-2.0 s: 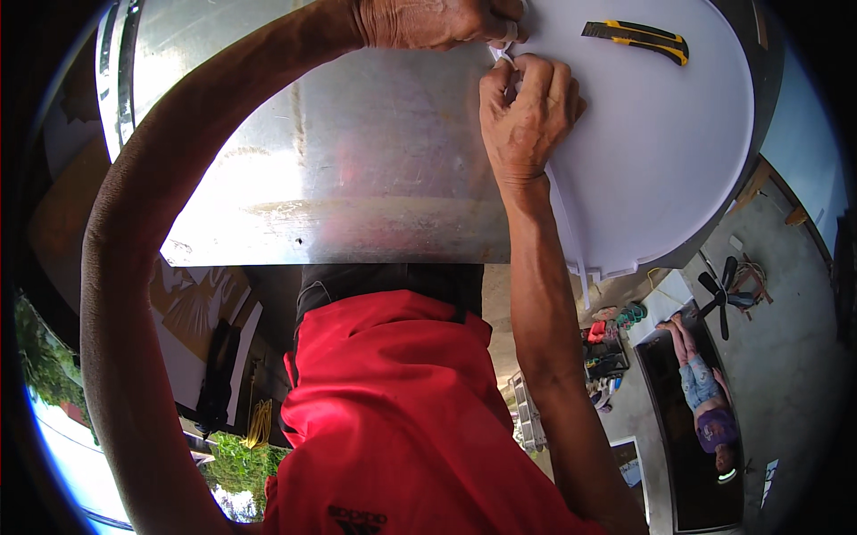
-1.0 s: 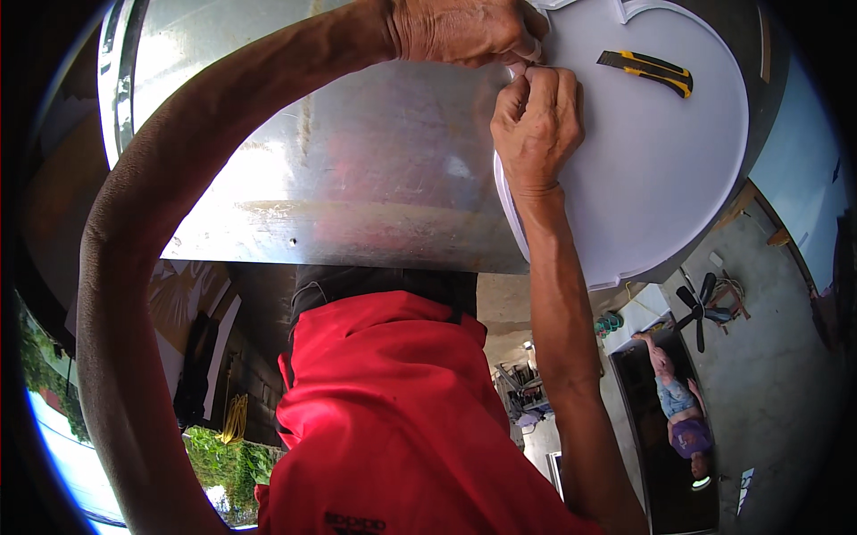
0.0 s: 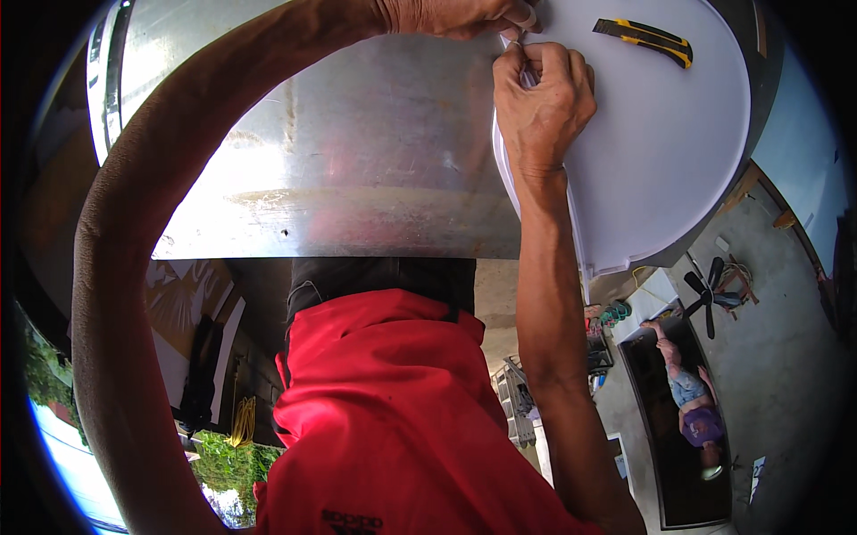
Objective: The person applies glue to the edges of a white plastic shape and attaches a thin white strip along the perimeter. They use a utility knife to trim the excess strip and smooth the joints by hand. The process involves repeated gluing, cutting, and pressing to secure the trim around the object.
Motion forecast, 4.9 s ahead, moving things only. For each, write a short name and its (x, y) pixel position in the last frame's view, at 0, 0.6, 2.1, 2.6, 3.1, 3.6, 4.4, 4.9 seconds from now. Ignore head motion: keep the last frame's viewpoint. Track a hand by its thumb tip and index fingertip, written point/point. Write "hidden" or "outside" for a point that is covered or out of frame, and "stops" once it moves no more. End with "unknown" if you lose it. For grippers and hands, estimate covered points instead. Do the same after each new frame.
long thin white strip: (568, 194) (562, 183) (563, 191) (560, 182) (558, 176) (558, 172) stops
left hand: (501, 24)/(506, 23) (504, 22)/(496, 18) (512, 96)/(507, 45) (507, 100)/(512, 52) (507, 115)/(510, 51) (505, 109)/(514, 45) (510, 111)/(514, 52) (512, 99)/(505, 51)
right hand: (518, 50)/(527, 59) (523, 53)/(532, 61) (520, 43)/(521, 37) (524, 43)/(519, 31) (526, 40)/(514, 16) (536, 32)/(508, 12) (534, 52)/(532, 38) (524, 48)/(539, 44)

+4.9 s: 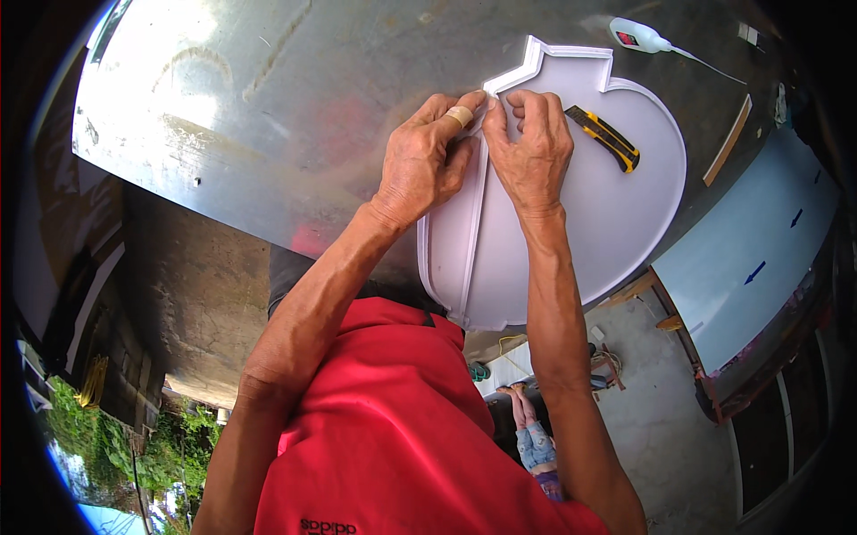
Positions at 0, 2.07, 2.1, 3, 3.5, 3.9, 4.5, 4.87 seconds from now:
left hand: (464, 143)/(482, 100) (476, 67)/(453, 59) (475, 69)/(452, 59) (481, 68)/(469, 62) (480, 53)/(455, 54) (468, 58)/(455, 54) (476, 99)/(473, 91) (475, 105)/(469, 94)
right hand: (498, 105)/(513, 106) (513, 102)/(514, 93) (514, 103)/(516, 94) (494, 125)/(491, 110) (493, 107)/(492, 108) (493, 94)/(498, 107) stops

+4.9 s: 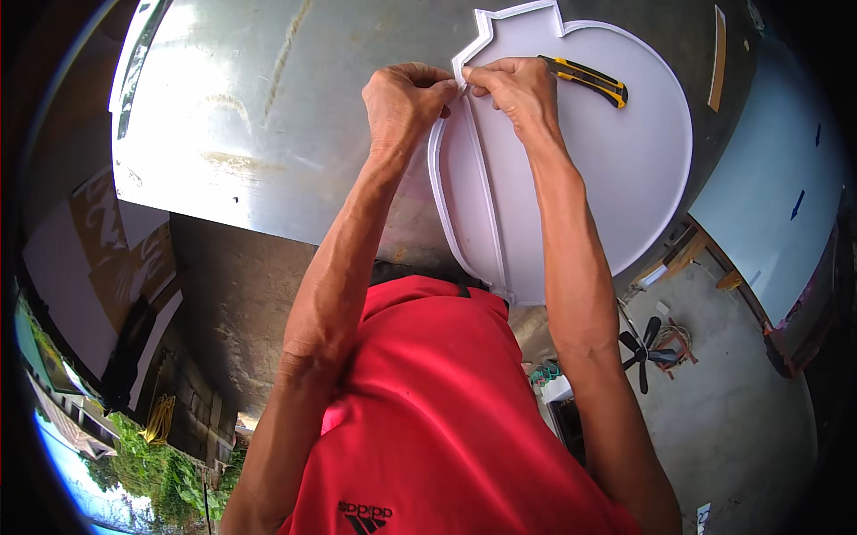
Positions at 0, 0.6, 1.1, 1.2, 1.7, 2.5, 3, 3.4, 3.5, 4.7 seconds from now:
small white glue bottle with long nozzle: hidden hidden outside outside outside outside outside outside outside (556, 153)
right hand: (464, 74)/(476, 82) (461, 72)/(470, 81) (463, 74)/(472, 82) (464, 73)/(473, 81) (463, 70)/(469, 87) (474, 66)/(473, 77) (565, 8)/outside outside outside (528, 155)/(536, 142)

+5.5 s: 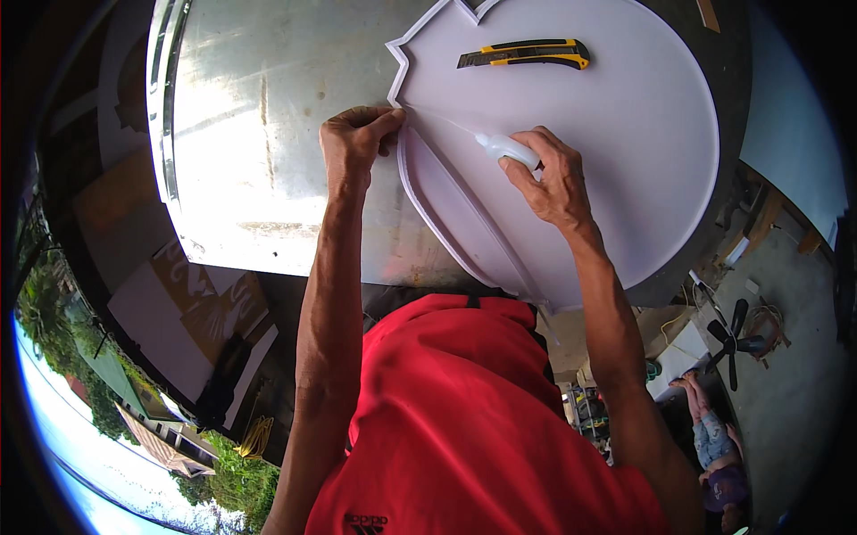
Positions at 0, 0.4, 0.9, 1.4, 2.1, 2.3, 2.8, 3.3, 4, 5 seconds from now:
small white glue bottle with long nozzle: (512, 151) (514, 155) (524, 157) (509, 141) (512, 146) (512, 153) (517, 163) (521, 165) (519, 162) (576, 158)
right hand: (505, 158)/(511, 142) (508, 163)/(513, 147) (517, 163)/(524, 149) (501, 149)/(508, 134) (505, 153)/(511, 141) (507, 159)/(513, 145) (514, 168)/(519, 156) (515, 171)/(521, 157) (514, 168)/(522, 155) (577, 166)/(575, 140)

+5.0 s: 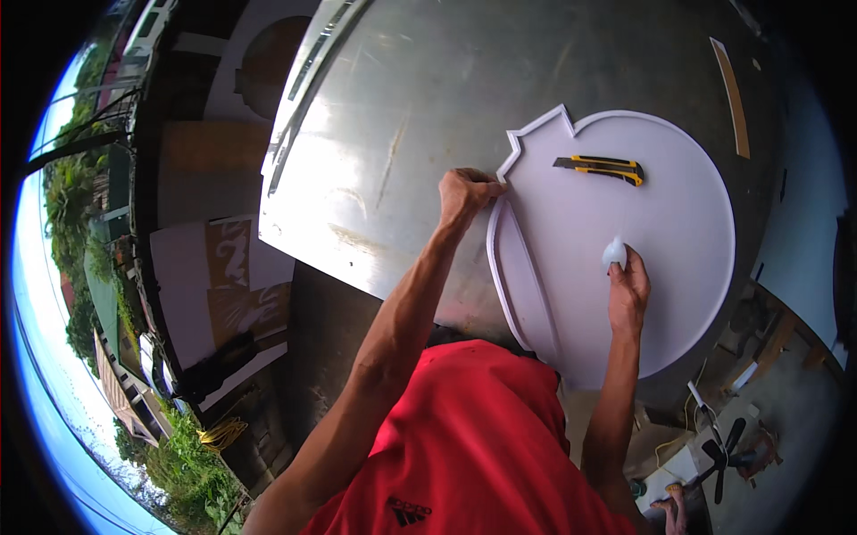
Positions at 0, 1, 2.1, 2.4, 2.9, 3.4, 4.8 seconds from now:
long thin white strip: (536, 277) (558, 278) (550, 290) (548, 292) (548, 295) (545, 297) (436, 270)
small white glue bottle with long nozzle: (615, 255) (640, 243) (631, 253) stops
left hand: (502, 188)/(494, 187) (507, 168)/(502, 165) (500, 176)/(500, 173) (490, 178)/(487, 176) (503, 174)/(489, 178) (490, 195)/(488, 185) (373, 212)/(382, 201)
right hand: (614, 263)/(616, 243) (630, 241)/(644, 233) (625, 262)/(644, 244) (624, 261)/(644, 243) (624, 260)/(643, 245) (627, 275)/(637, 266) (489, 339)/(492, 332)

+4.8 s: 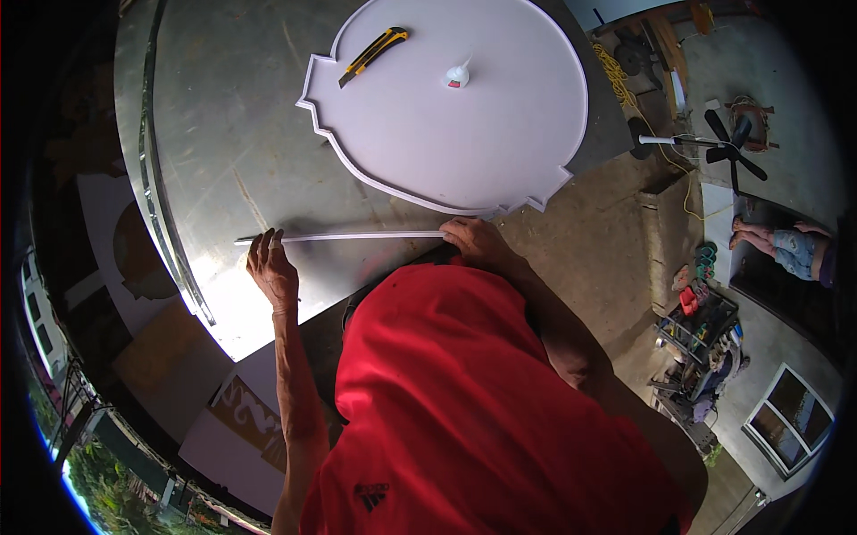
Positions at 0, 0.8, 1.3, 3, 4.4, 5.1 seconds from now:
long thin white strip: (359, 235) (265, 185) stops
small white glue bottle with long nozzle: (458, 78) (458, 78) (463, 77) (332, 1) hidden hidden
yellow and black utility knife: (375, 52) (375, 52) (375, 52) (375, 52) (369, 48) (331, 137)
left hand: (280, 244)/(278, 230) (344, 209)/(341, 198) (355, 174)/(354, 163) (306, 155)/(302, 148) (303, 125)/(298, 119) (332, 135)/(322, 139)
right hand: (446, 239)/(444, 233) (474, 116)/(493, 94) (454, 86)/(461, 74) (330, 118)/(350, 118) (380, 66)/(396, 53) (336, 162)/(345, 138)

